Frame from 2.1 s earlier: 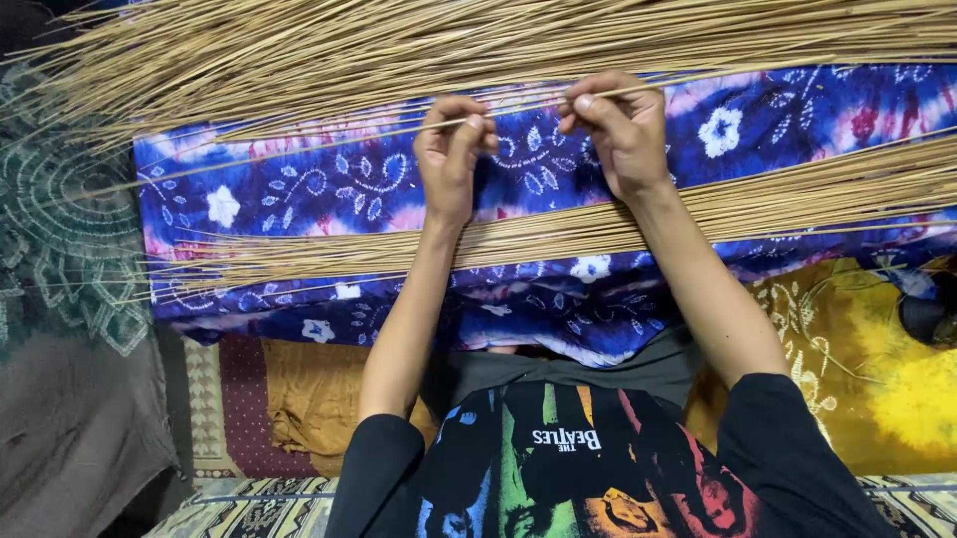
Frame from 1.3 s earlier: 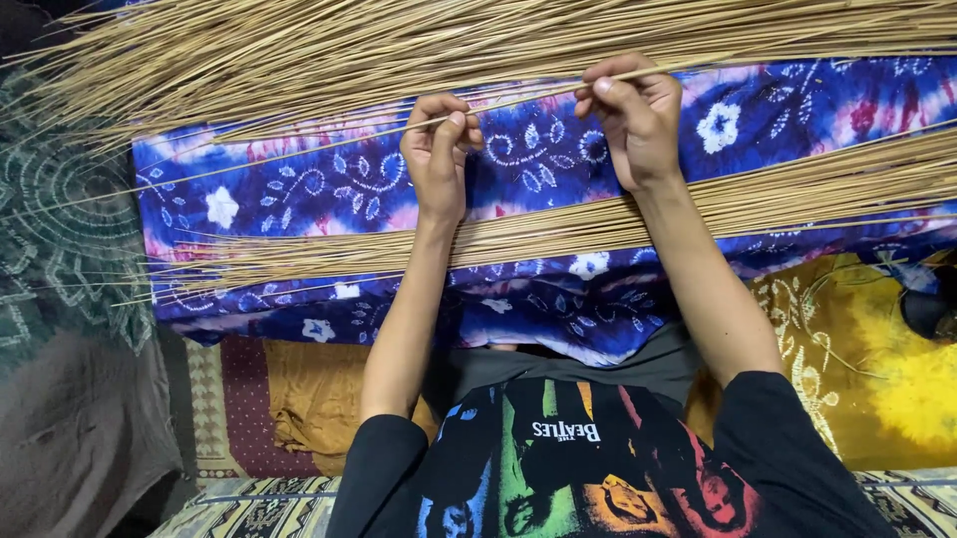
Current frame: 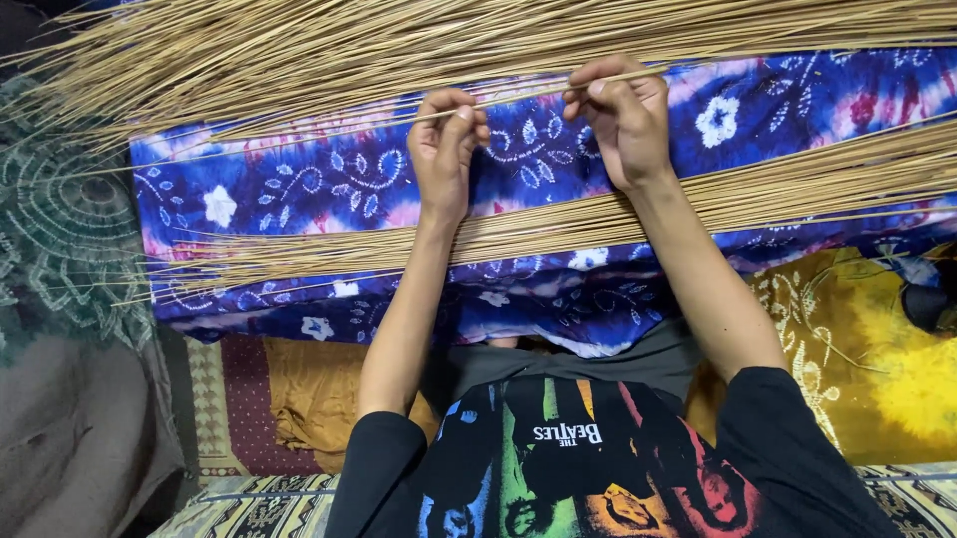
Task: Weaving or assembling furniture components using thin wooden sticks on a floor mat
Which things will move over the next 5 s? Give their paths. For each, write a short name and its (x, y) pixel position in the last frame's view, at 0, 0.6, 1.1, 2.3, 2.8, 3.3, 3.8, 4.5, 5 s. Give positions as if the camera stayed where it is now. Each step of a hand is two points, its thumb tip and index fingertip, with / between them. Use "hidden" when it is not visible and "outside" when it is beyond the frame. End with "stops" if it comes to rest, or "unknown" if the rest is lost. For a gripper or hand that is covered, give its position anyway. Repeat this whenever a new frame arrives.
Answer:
thin wooden stick: (341, 131) (302, 149) (267, 140) (334, 126) (372, 135) (400, 130) (440, 122) (443, 113) (456, 107)
left hand: (469, 112)/(468, 99) (476, 114)/(478, 104) (436, 105)/(468, 110) (472, 111)/(479, 91) (471, 110)/(479, 97) (494, 116)/(504, 103) (496, 117)/(501, 105) (469, 108)/(477, 96) (474, 107)/(481, 93)
right hand: (593, 90)/(582, 78) (569, 97)/(559, 84) (554, 107)/(547, 97) (587, 86)/(590, 73) (570, 93)/(567, 77) (553, 109)/(552, 96) (553, 113)/(551, 98) (583, 86)/(584, 75) (601, 80)/(599, 74)

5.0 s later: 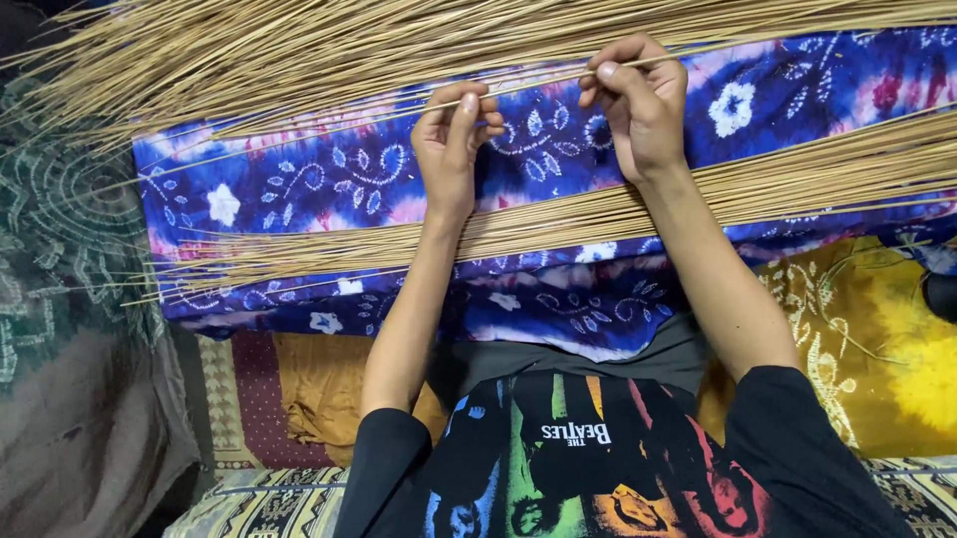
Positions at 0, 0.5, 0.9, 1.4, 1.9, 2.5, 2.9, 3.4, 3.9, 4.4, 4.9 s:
thin wooden stick: (456, 102) (468, 98) (481, 103) (500, 96) (516, 94) (550, 92) (539, 92) (574, 99) (583, 95) stops
left hand: (474, 101)/(481, 87) (468, 100)/(476, 87) (480, 106)/(487, 92) (474, 101)/(486, 90) (468, 102)/(480, 89) (478, 104)/(488, 94) (464, 100)/(477, 93) (453, 108)/(463, 99) (438, 111)/(461, 110) (417, 117)/(444, 116) (478, 112)/(496, 106)
right hand: (604, 70)/(603, 64) (596, 74)/(594, 66) (580, 83)/(578, 73) (590, 83)/(584, 72) (601, 77)/(596, 72) (579, 87)/(575, 79) (591, 81)/(583, 76) (567, 102)/(554, 101) (552, 102)/(542, 98) (576, 88)/(566, 87) (580, 91)/(576, 84)

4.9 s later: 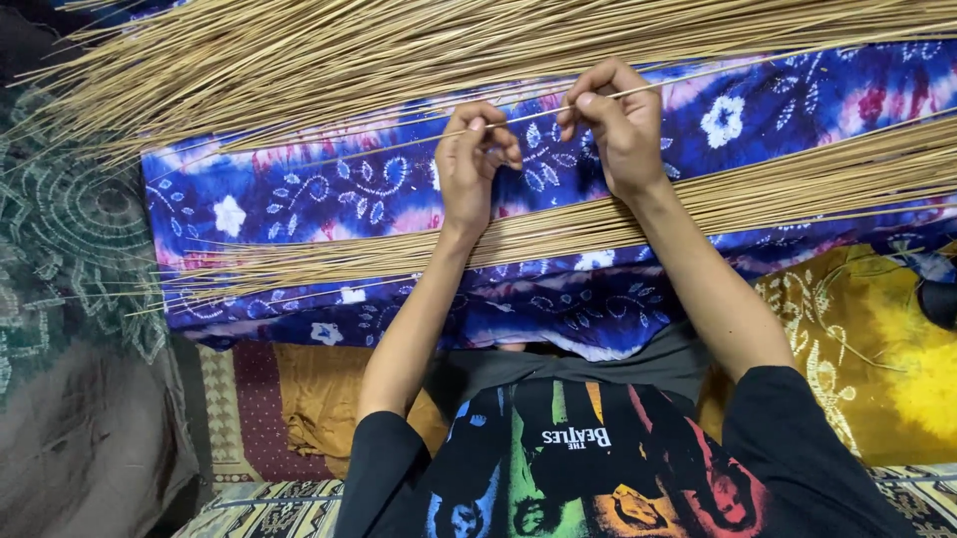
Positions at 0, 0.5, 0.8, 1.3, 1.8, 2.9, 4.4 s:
thin wooden stick: (583, 105) (566, 100) (582, 104) (535, 125) (546, 197) hidden hidden
bundle of thin wooden sticks: (565, 229) (565, 229) (565, 229) (565, 229) (565, 229) (587, 227) (562, 231)
left hand: (482, 120)/(499, 115) (312, 143)/(349, 120) (411, 130)/(441, 128) (400, 144)/(423, 140) (375, 220)/(398, 216) (507, 282)/(485, 220) (419, 252)/(416, 235)
right hand: (580, 101)/(577, 94) (598, 91)/(592, 86) (562, 108)/(558, 103) (613, 108)/(613, 100) (731, 162)/(712, 160) (666, 267)/(694, 181) (784, 191)/(802, 196)

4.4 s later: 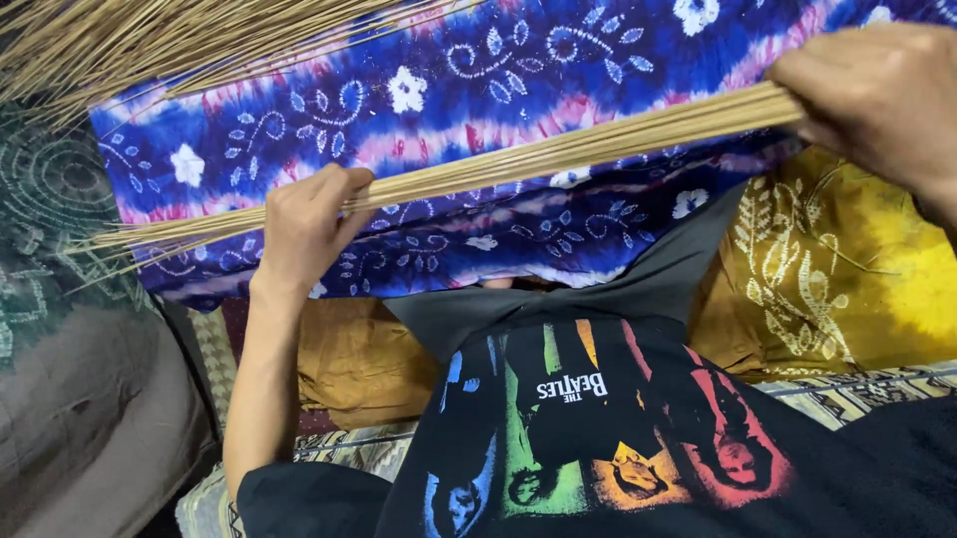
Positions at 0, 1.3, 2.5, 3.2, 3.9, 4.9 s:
bundle of thin wooden sticks: (531, 158) (539, 138) stops
left hand: (374, 198)/(366, 178) outside outside outside outside outside

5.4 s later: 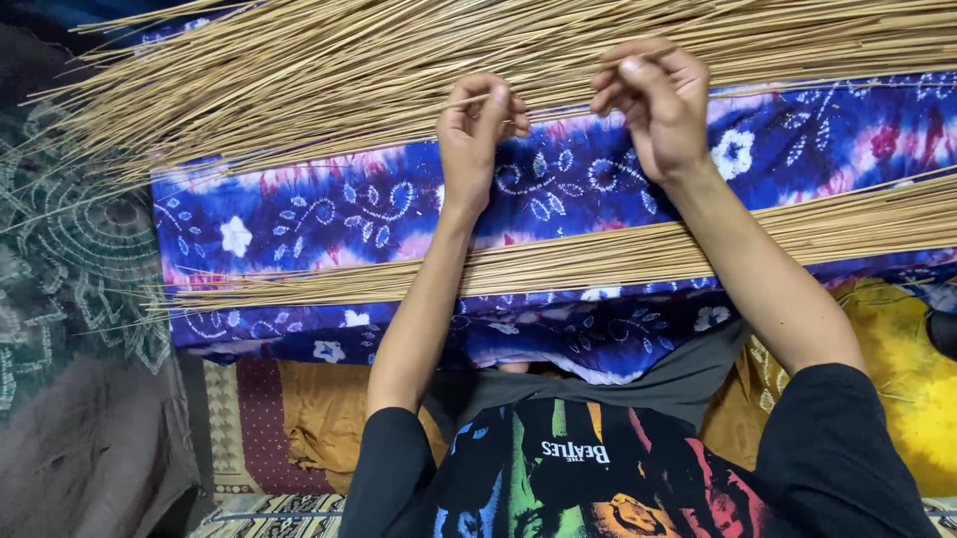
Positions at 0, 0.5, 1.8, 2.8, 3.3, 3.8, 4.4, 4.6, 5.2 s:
thin wooden stick: (351, 129) (333, 138) (333, 150) (326, 142) (313, 142) (323, 146) (332, 145) (335, 145) (355, 146)
left hand: (498, 89)/(500, 83) (493, 94)/(490, 84) (495, 100)/(502, 95) (505, 101)/(510, 99) (505, 100)/(509, 96) (502, 103)/(508, 99) (497, 101)/(504, 98) (500, 101)/(507, 98) (515, 107)/(520, 96)
right hand: (627, 62)/(615, 52) (622, 63)/(605, 67) (620, 73)/(624, 43) (605, 75)/(605, 82) (594, 100)/(608, 97) (627, 74)/(613, 77) (639, 71)/(624, 67) (629, 76)/(626, 71) (615, 86)/(616, 74)

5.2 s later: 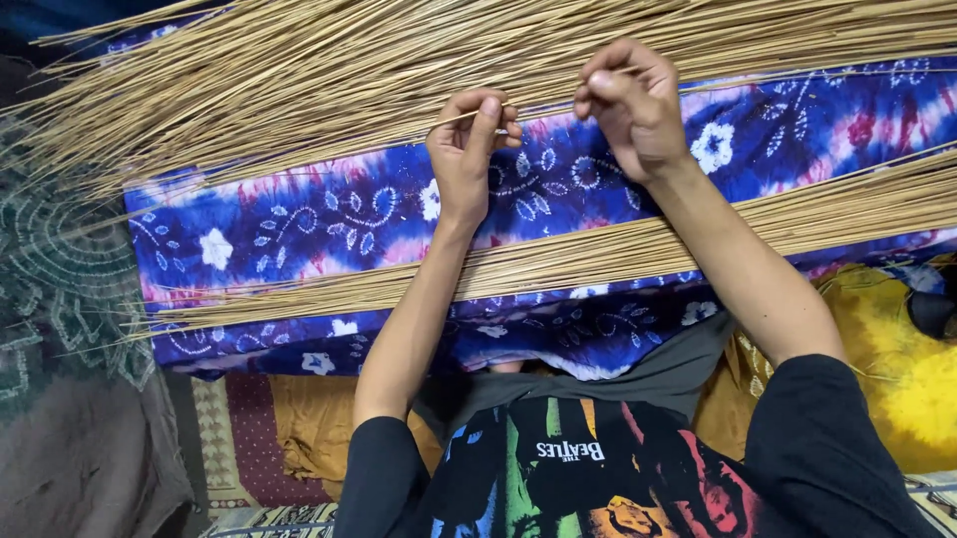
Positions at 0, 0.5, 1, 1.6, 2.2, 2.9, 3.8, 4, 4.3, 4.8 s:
thin wooden stick: (336, 152) (355, 153) (355, 136) (365, 139) (366, 135) (359, 154) (362, 158) (362, 157) (393, 144) (487, 125)
right hand: (593, 81)/(594, 70) (599, 77)/(598, 66) (600, 89)/(602, 81) (613, 80)/(615, 71) (607, 87)/(608, 81) (589, 102)/(592, 90) (598, 90)/(596, 76) (576, 103)/(576, 88) (583, 85)/(583, 75) (561, 106)/(560, 89)

